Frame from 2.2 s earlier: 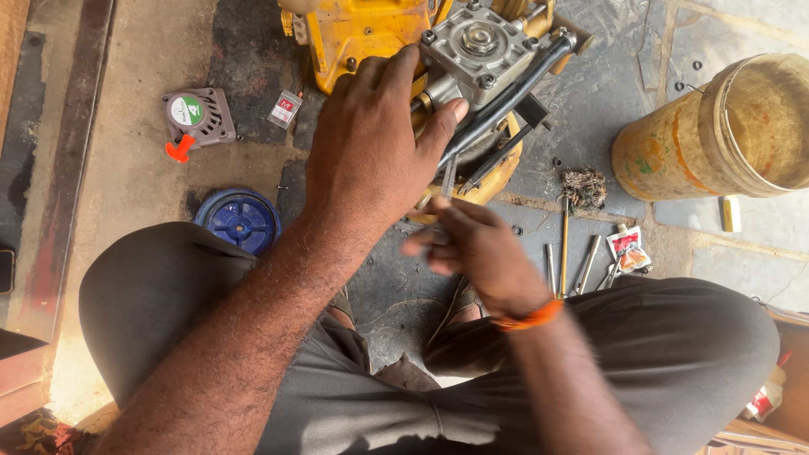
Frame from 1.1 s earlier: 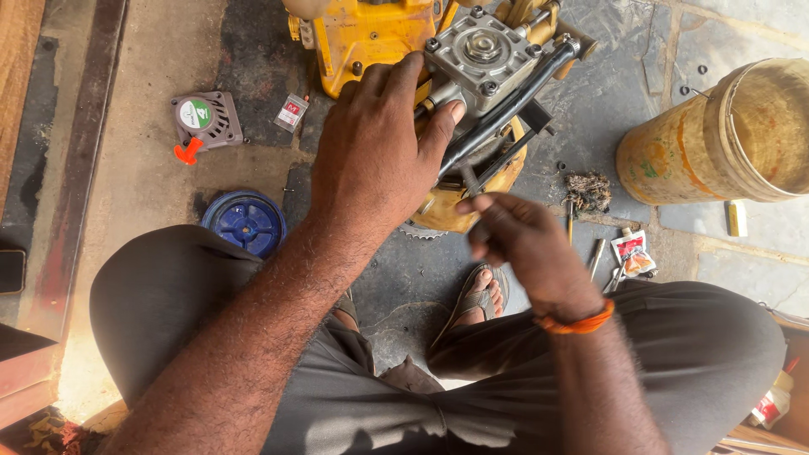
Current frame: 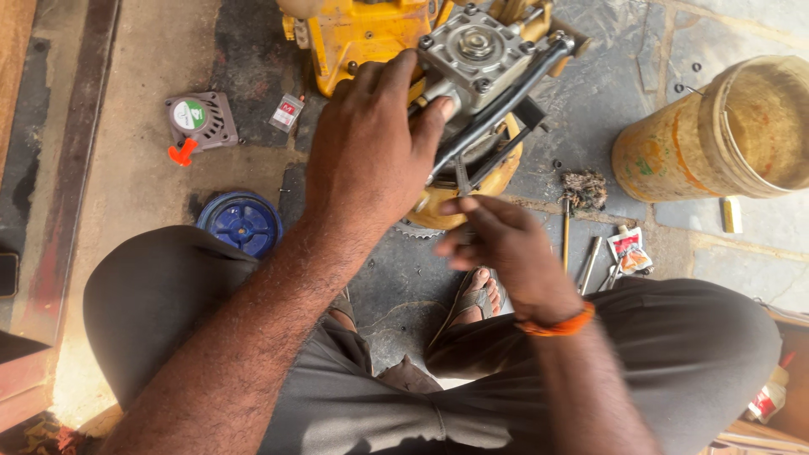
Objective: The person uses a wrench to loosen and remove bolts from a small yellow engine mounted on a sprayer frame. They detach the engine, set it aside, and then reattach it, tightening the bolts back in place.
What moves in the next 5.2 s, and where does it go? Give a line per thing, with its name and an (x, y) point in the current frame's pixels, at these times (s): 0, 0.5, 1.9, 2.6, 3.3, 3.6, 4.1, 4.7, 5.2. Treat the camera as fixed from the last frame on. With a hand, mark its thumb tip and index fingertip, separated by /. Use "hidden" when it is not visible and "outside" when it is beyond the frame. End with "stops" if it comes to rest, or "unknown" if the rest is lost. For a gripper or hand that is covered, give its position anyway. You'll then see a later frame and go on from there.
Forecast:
small steel wrench: (464, 186) hidden hidden (428, 196) (513, 177) (500, 181) (493, 181) (474, 184) (488, 183)
right hand: (470, 201)/(443, 212) (432, 214)/(411, 224) (468, 229)/(448, 238) (444, 200)/(418, 211) (529, 188)/(511, 206) (514, 186)/(495, 205) (512, 182)/(489, 203) (489, 195)/(465, 206) (432, 221)/(416, 222)

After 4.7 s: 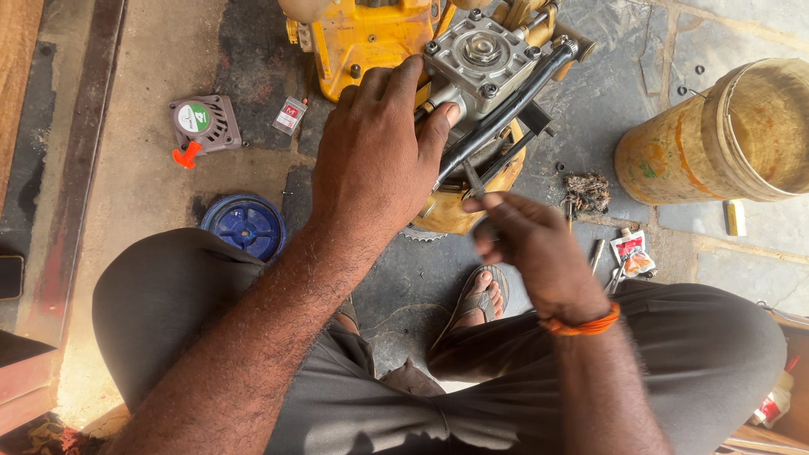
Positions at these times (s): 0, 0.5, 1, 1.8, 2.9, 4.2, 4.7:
small steel wrench: (477, 187) (491, 186) (505, 185) (436, 201) hidden (471, 184) hidden
right hand: (492, 198)/(467, 210) (435, 224)/(419, 225) (526, 188)/(511, 198) (461, 218)/(444, 216) (488, 213)/(467, 216) (473, 199)/(445, 205) (378, 226)/(361, 229)

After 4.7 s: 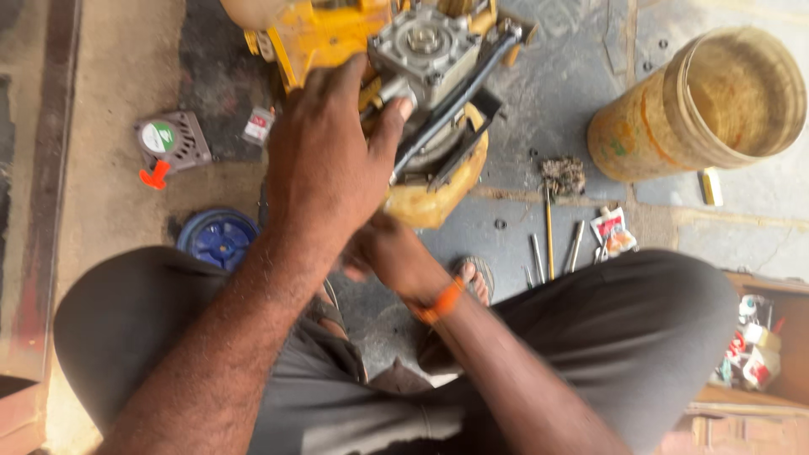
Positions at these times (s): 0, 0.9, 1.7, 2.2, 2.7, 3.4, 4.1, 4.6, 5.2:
left hand: (401, 105)/(356, 59) (406, 113)/(361, 63) (403, 113)/(360, 63) (406, 112)/(363, 65) (403, 116)/(363, 71) (399, 121)/(359, 74) (399, 122)/(357, 80) stops
right hand: (351, 229)/(335, 234) (404, 197)/(389, 223) (473, 180)/(453, 201) (381, 207)/(364, 213) (482, 189)/(464, 204) (476, 188)/(459, 203) (399, 223)/(382, 221) (470, 191)/(455, 205) (392, 209)/(374, 211)

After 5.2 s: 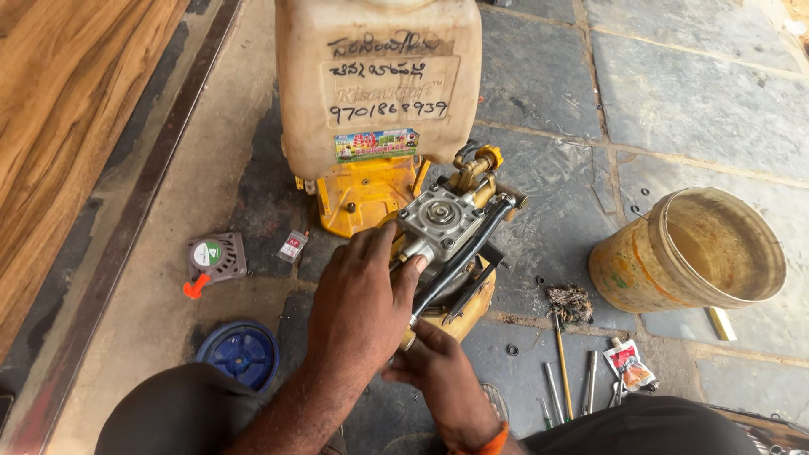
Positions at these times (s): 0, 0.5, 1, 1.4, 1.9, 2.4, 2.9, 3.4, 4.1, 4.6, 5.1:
small steel wrench: (468, 308) (468, 308) (417, 324) (447, 313) (483, 299) (461, 311) (419, 330) (468, 310) (473, 310) (476, 310) (447, 310)
right hand: (409, 333)/(392, 333) (484, 317)/(471, 328) (414, 344)/(394, 331) (454, 345)/(435, 344) (502, 306)/(497, 309) (474, 324)/(457, 342) (441, 346)/(424, 350) (483, 325)/(467, 339) (419, 355)/(399, 356) (496, 316)/(475, 333) (455, 329)/(432, 337)

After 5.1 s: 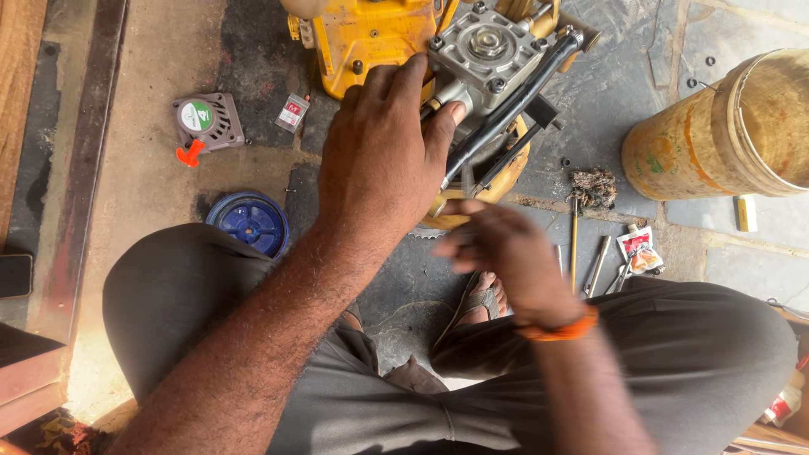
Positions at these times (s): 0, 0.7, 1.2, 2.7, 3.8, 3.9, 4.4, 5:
small steel wrench: (469, 186) (502, 181) hidden hidden hidden hidden (498, 179) (493, 181)
right hand: (477, 206)/(449, 214) (517, 191)/(495, 207) (428, 207)/(409, 200) (499, 213)/(479, 215) (412, 224)/(392, 213) (423, 225)/(405, 220) (514, 187)/(488, 201) (461, 222)/(441, 227)

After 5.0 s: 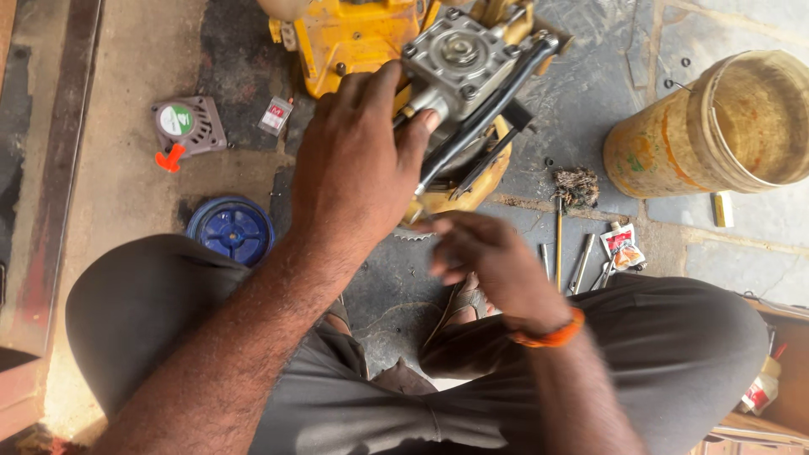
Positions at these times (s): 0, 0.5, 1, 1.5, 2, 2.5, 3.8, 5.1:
left hand: (427, 118)/(388, 65) (436, 115)/(394, 64) (433, 113)/(393, 61) (436, 115)/(394, 64) (436, 114)/(395, 62) (437, 114)/(397, 64) (446, 115)/(396, 60) (445, 120)/(395, 63)
right hand: (445, 223)/(426, 228) (483, 188)/(462, 197) (415, 218)/(405, 202) (501, 187)/(476, 197) (415, 211)/(395, 212) (498, 188)/(479, 201) (495, 187)/(478, 194) (492, 197)/(470, 205)

